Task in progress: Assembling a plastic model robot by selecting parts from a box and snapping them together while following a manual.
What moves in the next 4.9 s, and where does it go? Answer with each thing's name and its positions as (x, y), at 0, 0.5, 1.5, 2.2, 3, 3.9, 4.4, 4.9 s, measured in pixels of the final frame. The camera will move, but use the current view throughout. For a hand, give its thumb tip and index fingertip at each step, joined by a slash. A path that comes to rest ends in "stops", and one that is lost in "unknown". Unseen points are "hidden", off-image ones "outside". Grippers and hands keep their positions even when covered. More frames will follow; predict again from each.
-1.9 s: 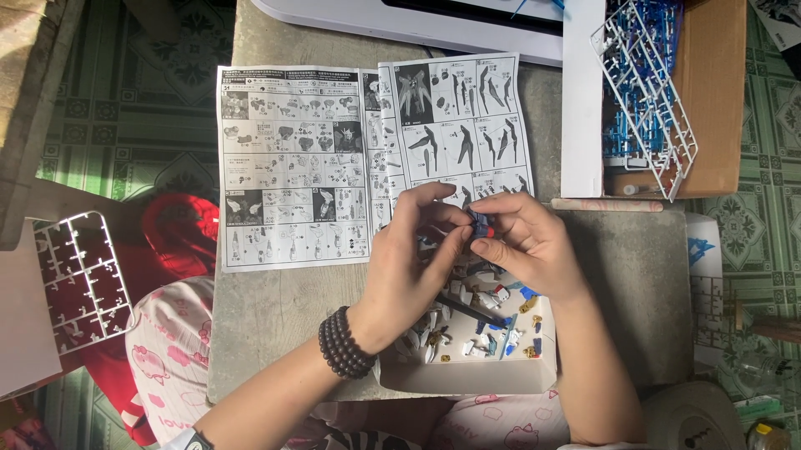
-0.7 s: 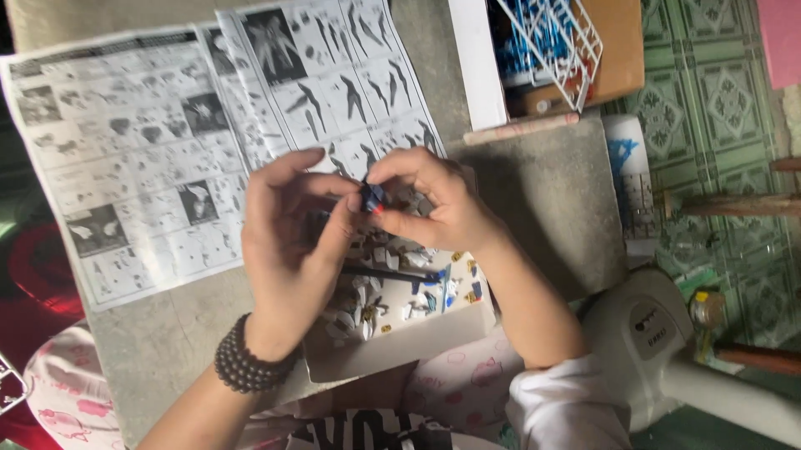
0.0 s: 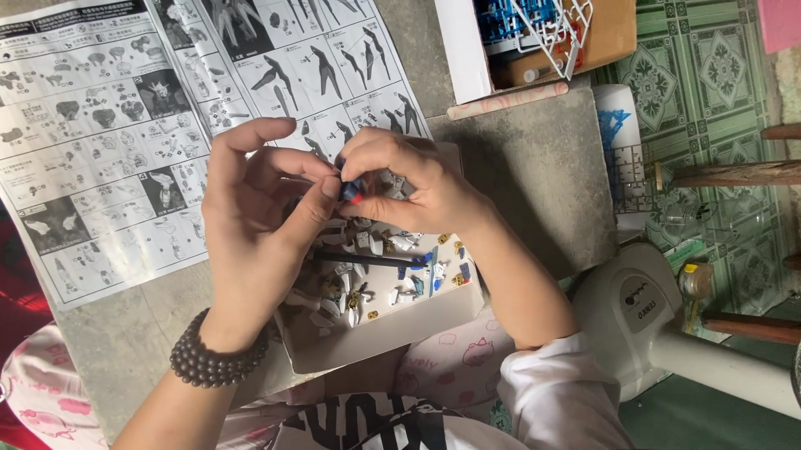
left hand: (334, 191)/(287, 128) (330, 188)/(292, 128) (321, 197)/(296, 147) (306, 185)/(308, 149) (278, 169)/(297, 144) (273, 177)/(295, 149) stops

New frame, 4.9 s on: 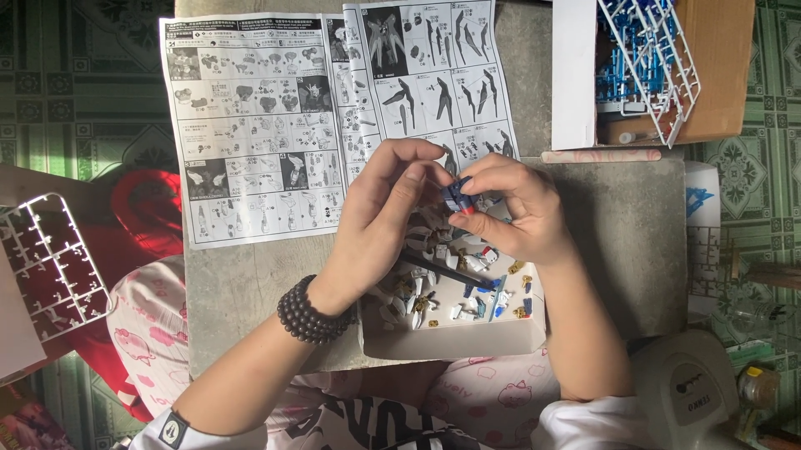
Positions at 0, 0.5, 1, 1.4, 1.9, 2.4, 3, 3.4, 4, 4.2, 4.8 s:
blue and red robot torso: (458, 198) (466, 187) (492, 162) (502, 158) (507, 159) (504, 158) (507, 160) (511, 154) (505, 158) (502, 157) (512, 154)
long black hobby tool: (447, 271) (447, 271) (447, 271) (462, 298) (435, 223) stops
left hand: (417, 174)/(439, 153) (413, 169)/(423, 143) (409, 224)/(447, 217) (410, 304)/(416, 287) (438, 241)/(467, 228) (412, 288)/(446, 258) (414, 292)/(433, 279) (392, 302)/(403, 301) (380, 292)/(386, 297) (386, 302)/(384, 302) (481, 235)/(479, 224)
right hand: (453, 224)/(473, 191) (456, 212)/(480, 179) (478, 184)/(508, 151) (487, 182)/(515, 150) (490, 181)/(518, 152) (486, 180)/(513, 151) (489, 181)/(518, 152) (497, 176)/(528, 146) (493, 178)/(522, 148) (491, 178)/(519, 147) (497, 176)/(529, 145)

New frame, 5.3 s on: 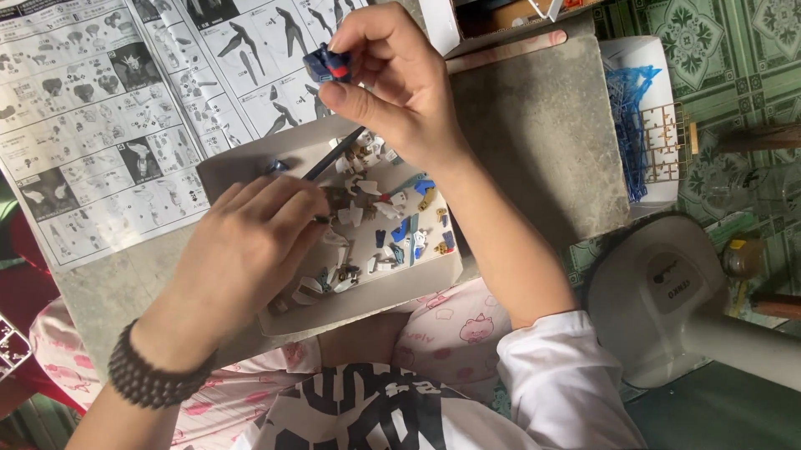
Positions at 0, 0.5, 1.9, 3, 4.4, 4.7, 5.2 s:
long black hobby tool: (332, 156) (332, 156) (332, 156) (332, 156) (332, 156) (332, 156) (356, 240)
left hand: (318, 226)/(316, 211) (293, 277)/(298, 261) (261, 235)/(274, 222) (270, 248)/(265, 241) (380, 202)/(403, 163) (355, 294)/(379, 250) (326, 283)/(344, 251)
right hand: (323, 102)/(339, 52) (322, 103)/(338, 51) (318, 109)/(335, 53) (326, 107)/(339, 56) (338, 90)/(352, 39) (337, 89)/(353, 40) (336, 83)/(348, 38)

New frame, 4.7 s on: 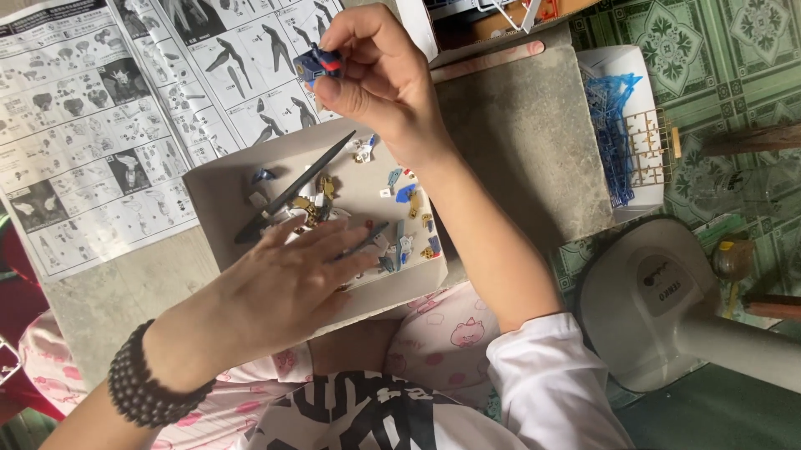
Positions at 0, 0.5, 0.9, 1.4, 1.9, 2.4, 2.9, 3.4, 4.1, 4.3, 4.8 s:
blue and red robot torso: (318, 65) (315, 65) (319, 63) (318, 60) (318, 66) (316, 72) (315, 78) (316, 75) (318, 79) (319, 81) (323, 88)
long black hobby tool: (295, 188) (343, 240) (321, 229) (321, 229) (321, 229) (321, 229) (321, 229) (335, 224) (302, 198) stops
small white and blue part: (364, 150) (364, 150) (364, 150) (352, 159) (292, 170) stops
left hand: (345, 296)/(368, 253) (316, 286)/(333, 254) (314, 252)/(321, 222) (324, 219)/(349, 181) (263, 230)/(275, 191) (301, 301)/(288, 260) (251, 269)/(283, 241) (293, 261)/(310, 249) (277, 263)/(285, 267) (279, 312)/(284, 295) (284, 297)/(286, 295)
right hand: (319, 97)/(331, 50) (317, 91)/(327, 48) (321, 91)/(332, 43) (319, 89)/(332, 43) (319, 96)/(327, 49) (318, 98)/(329, 51) (317, 104)/(328, 59) (321, 103)/(329, 55) (323, 103)/(330, 59) (324, 105)/(327, 52) (325, 114)/(332, 68)

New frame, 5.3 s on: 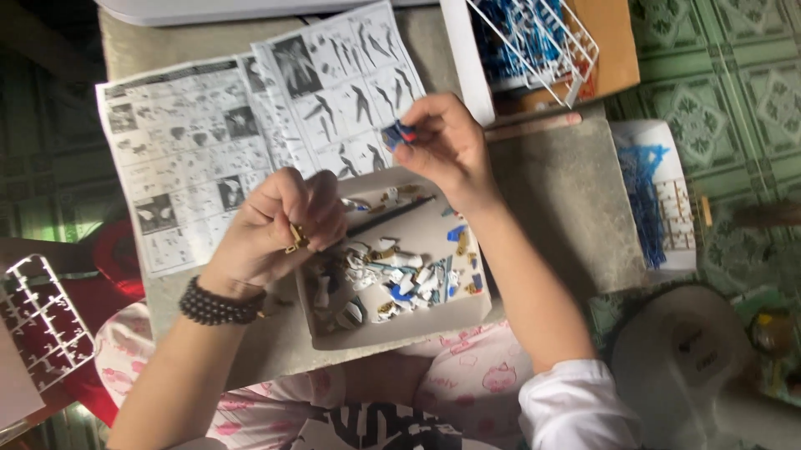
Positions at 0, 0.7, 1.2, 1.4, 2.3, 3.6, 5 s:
blue and red robot torso: (399, 135) (401, 121) (405, 114) (403, 116) (399, 118) stops
small gold plastic part: (297, 238) (247, 257) (392, 234) (386, 224) hidden hidden hidden
left hand: (285, 225)/(292, 224) (242, 233)/(249, 243) (381, 232)/(386, 228) (373, 226)/(375, 211) (372, 218)/(360, 197) (334, 238)/(336, 232) (396, 275)/(406, 247)
right hand: (396, 148)/(407, 120) (397, 146)/(411, 108) (403, 139)/(416, 105) (401, 141)/(413, 105) (397, 141)/(410, 106) (394, 141)/(406, 110) (391, 142)/(403, 111)

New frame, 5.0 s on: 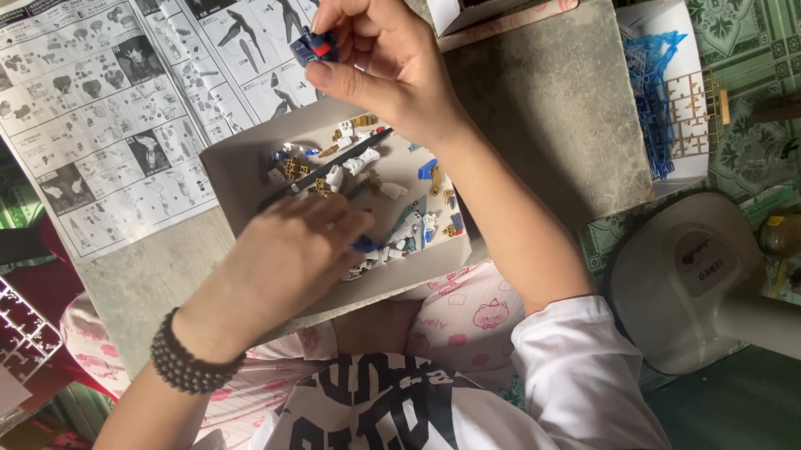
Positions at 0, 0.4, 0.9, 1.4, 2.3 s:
left hand: (355, 252)/(364, 216) (331, 224)/(328, 214) (310, 252)/(322, 238) (350, 282)/(406, 253) (362, 240)/(391, 195)

